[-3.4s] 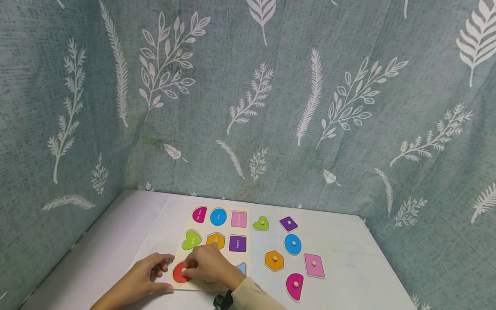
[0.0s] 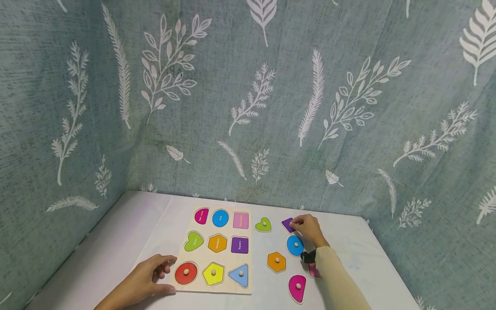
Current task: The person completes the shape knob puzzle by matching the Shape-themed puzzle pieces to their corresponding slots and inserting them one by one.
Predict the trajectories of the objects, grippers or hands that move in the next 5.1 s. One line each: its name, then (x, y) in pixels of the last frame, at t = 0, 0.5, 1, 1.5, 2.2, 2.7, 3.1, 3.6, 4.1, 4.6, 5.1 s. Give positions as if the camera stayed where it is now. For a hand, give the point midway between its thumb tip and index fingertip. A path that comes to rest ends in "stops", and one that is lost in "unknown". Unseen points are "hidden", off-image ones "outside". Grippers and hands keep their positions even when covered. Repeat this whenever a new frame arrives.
purple square puzzle piece: (291, 225) (293, 223) (290, 225) (284, 227) (275, 232) (268, 234) (264, 237) (257, 238) (249, 241) (241, 243) (240, 243)
right hand: (285, 224) (286, 221) (284, 224) (279, 226) (270, 231) (264, 233) (258, 235) (251, 237) (244, 240) (235, 241) (234, 242)

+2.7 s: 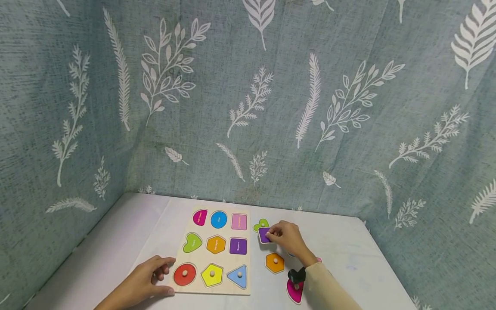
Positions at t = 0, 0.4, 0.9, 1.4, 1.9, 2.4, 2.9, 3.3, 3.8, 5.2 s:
purple square puzzle piece: (267, 235) (262, 237) (256, 239) (248, 242) (239, 244) stops
right hand: (262, 234) (257, 236) (249, 238) (242, 241) (234, 242) (233, 243) (232, 245) (232, 245) (234, 244) (269, 259)

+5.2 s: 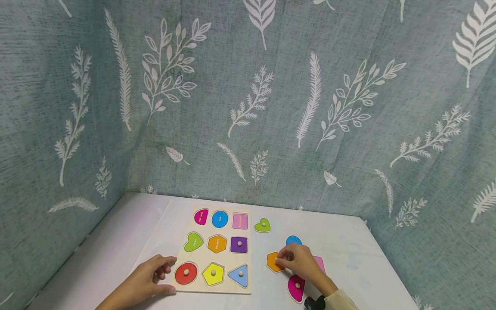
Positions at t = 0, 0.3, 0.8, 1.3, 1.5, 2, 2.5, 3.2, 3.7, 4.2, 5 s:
orange hexagon puzzle piece: (276, 262) (276, 262) (276, 262) (276, 261) (275, 261) (274, 258) (269, 254) (260, 249) (252, 246) (244, 246) (229, 246)
right hand: (270, 259) (270, 260) (269, 260) (268, 260) (269, 259) (267, 257) (263, 253) (254, 248) (248, 245) (239, 245) (225, 245)

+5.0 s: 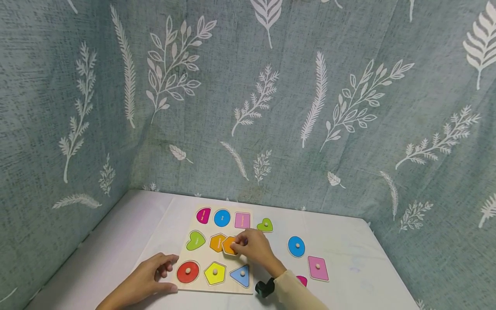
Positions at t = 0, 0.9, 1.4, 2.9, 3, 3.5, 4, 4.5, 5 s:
orange hexagon puzzle piece: (232, 245) (220, 242) stops
right hand: (227, 245) (217, 241) (216, 242) (232, 233) (236, 231) (250, 223) (255, 220) (257, 222) (260, 225)

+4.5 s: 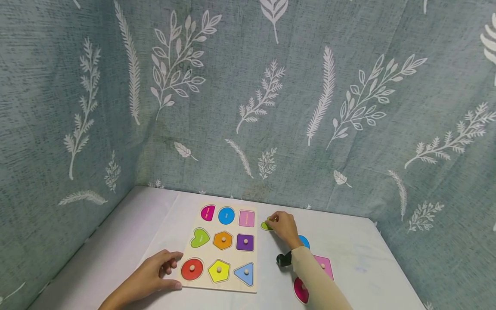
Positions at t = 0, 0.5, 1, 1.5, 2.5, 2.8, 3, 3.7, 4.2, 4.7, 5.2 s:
green heart puzzle piece: (269, 225) (269, 224) (269, 224) (267, 223) (252, 226) (248, 226) (244, 227) (227, 231) (217, 235) (206, 240) (201, 241)
right hand: (262, 221) (264, 223) (264, 223) (262, 222) (248, 224) (243, 224) (240, 226) (223, 229) (213, 233) (203, 239) (198, 241)

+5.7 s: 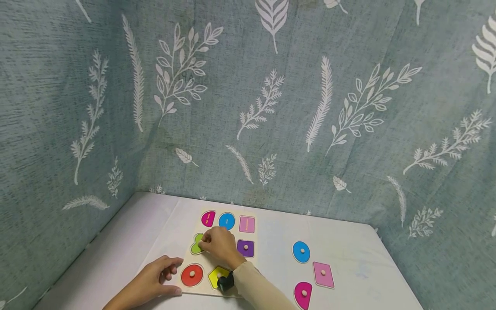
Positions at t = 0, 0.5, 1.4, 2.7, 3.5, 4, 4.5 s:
right hand: (195, 243) (195, 241) (205, 240) (290, 254) (316, 270) stops

